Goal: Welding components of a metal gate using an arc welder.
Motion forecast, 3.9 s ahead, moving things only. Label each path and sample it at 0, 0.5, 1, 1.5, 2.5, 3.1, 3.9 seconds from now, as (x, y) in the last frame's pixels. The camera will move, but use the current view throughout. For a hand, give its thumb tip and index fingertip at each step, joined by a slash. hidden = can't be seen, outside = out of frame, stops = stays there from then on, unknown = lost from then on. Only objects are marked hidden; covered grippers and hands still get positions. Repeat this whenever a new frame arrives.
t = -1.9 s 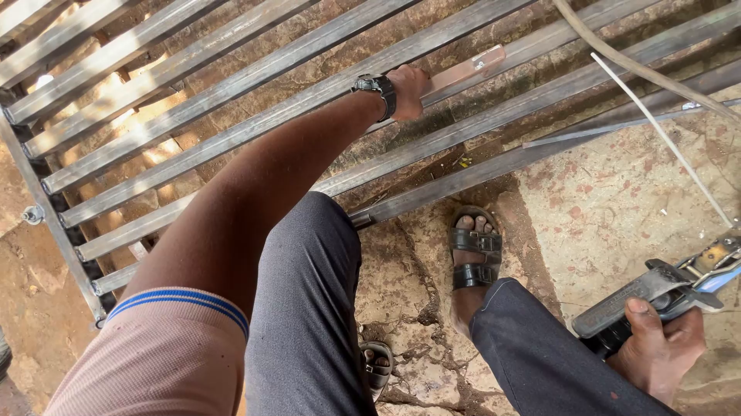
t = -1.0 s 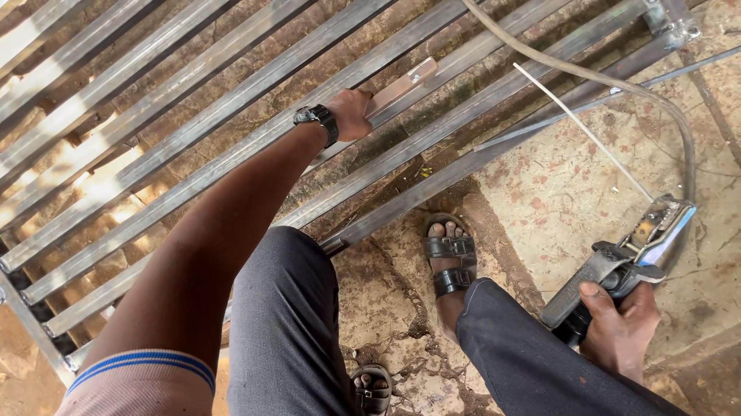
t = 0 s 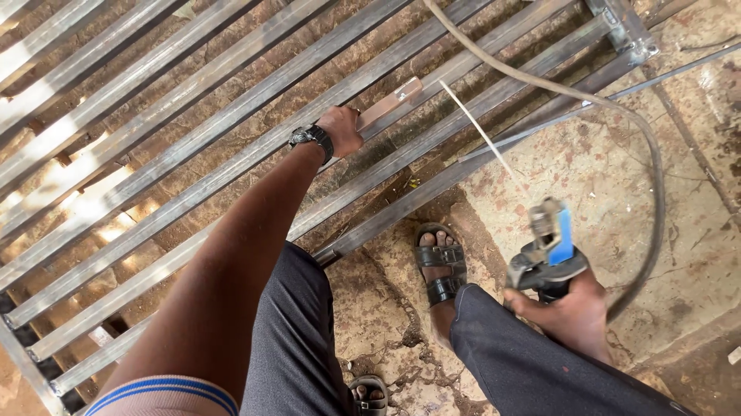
blue and black welding electrode holder with rod: (548, 257) (529, 248) (537, 247) (510, 259) (507, 251) stops
right hand: (508, 291)/(528, 263) (502, 280)/(521, 255) (501, 279)/(520, 250) (490, 299)/(534, 244) (485, 291)/(530, 230) stops

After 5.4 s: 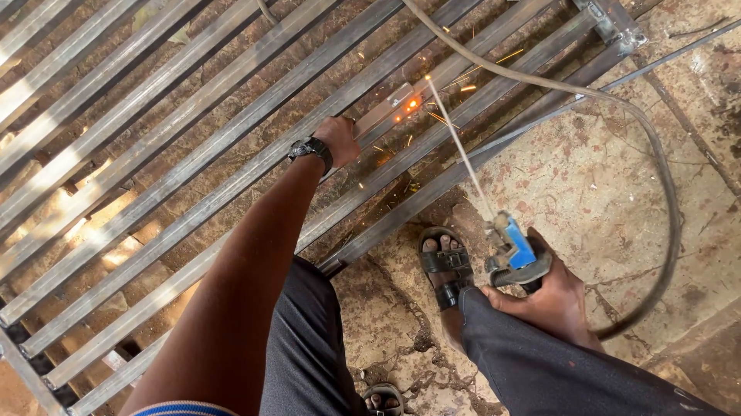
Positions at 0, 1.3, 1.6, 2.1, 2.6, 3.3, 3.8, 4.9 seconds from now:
blue and black welding electrode holder with rod: (518, 254) (527, 260) (556, 266) (620, 277) (602, 276) (471, 263) (431, 256) (425, 260)
left hand: (349, 147)/(349, 137) (350, 148)/(353, 138) (356, 148)/(353, 117) (288, 193)/(283, 174) (289, 201)/(277, 195) (240, 192)/(243, 177) (269, 190)/(243, 176) (273, 190)/(246, 163)
right hand: (491, 291)/(533, 237) (493, 292)/(509, 264) (519, 310)/(544, 273) (586, 328)/(590, 279) (576, 321)/(584, 270) (465, 311)/(474, 267) (427, 303)/(435, 255) (427, 307)/(429, 260)

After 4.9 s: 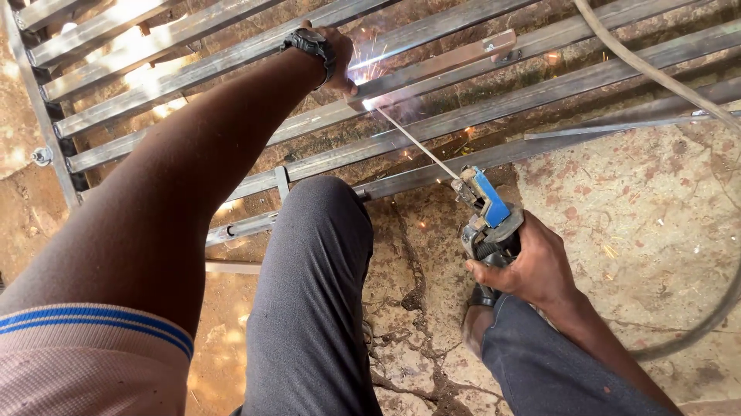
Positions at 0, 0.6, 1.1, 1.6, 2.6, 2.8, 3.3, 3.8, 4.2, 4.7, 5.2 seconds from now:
blue and black welding electrode holder with rod: (491, 222) (499, 218) (496, 221) (511, 217) (503, 220) (505, 218) (501, 223) (506, 225) stops
left hand: (356, 96)/(339, 57) (350, 96)/(325, 69) (350, 97)/(330, 61) (352, 98)/(331, 61) (353, 96)/(336, 59) (350, 96)/(338, 57) (350, 98)/(345, 59) (355, 114)/(349, 64) (352, 102)/(342, 66) (353, 108)/(347, 64) (356, 102)/(351, 62)
right hand: (475, 267)/(493, 225) (476, 258)/(496, 227) (475, 260)/(493, 225) (486, 257)/(505, 227) (478, 261)/(493, 226) (482, 258)/(502, 227) (479, 265)/(497, 232) (484, 267)/(501, 234) (492, 264)/(507, 236) stops

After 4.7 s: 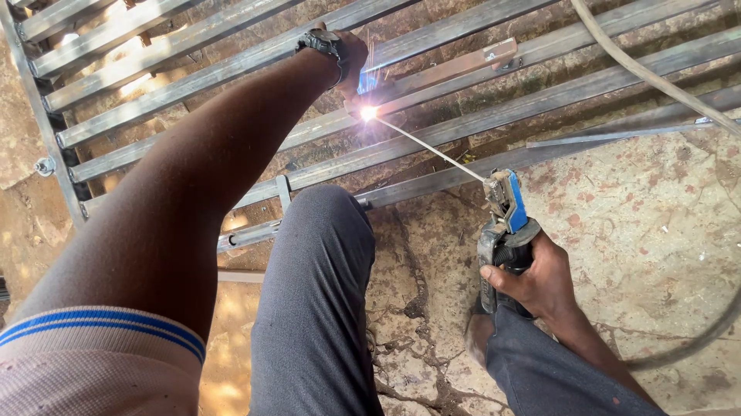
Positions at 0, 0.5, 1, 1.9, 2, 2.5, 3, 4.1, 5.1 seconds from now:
blue and black welding electrode holder with rod: (507, 226) (508, 226) (556, 240) (591, 247) (588, 247) (531, 196) (543, 186) (533, 192) (536, 192)
left hand: (352, 111)/(346, 66) (355, 104)/(350, 65) (366, 99)/(351, 53) (419, 62)/(385, 41) (409, 53)/(397, 27) (367, 26)/(353, 19) (351, 22)/(333, 21) (346, 25)/(329, 22) (342, 29)/(325, 29)
right hand: (488, 269)/(505, 239) (491, 268)/(506, 238) (527, 283)/(550, 251) (588, 286)/(611, 255) (589, 286)/(637, 231) (531, 230)/(579, 180) (534, 217)/(585, 171) stops

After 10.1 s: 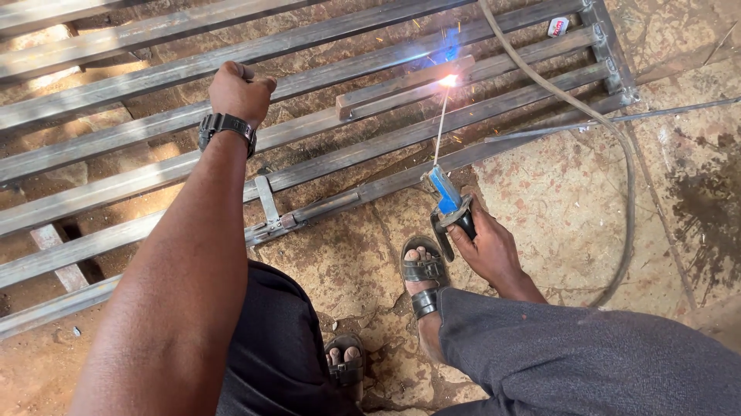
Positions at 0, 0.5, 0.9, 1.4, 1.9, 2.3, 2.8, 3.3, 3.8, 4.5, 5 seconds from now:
blue and black welding electrode holder with rod: (449, 205) (446, 208) (449, 206) (451, 205) (465, 227) (467, 250) (408, 257) (383, 241) stops
left hand: (273, 81)/(249, 77) (269, 80)/(248, 76) (271, 82)/(249, 78) (273, 83)/(250, 82) (266, 83)/(243, 78) (246, 83)/(220, 82) (257, 39)/(233, 37) (235, 66)/(210, 61) (240, 63)/(218, 57) stops
right hand: (451, 228)/(475, 194) (450, 231)/(473, 198) (451, 228)/(474, 196) (452, 227)/(477, 194) (468, 249)/(490, 215) (477, 277)/(485, 233) (434, 286)/(420, 227) (401, 267)/(402, 215) stops

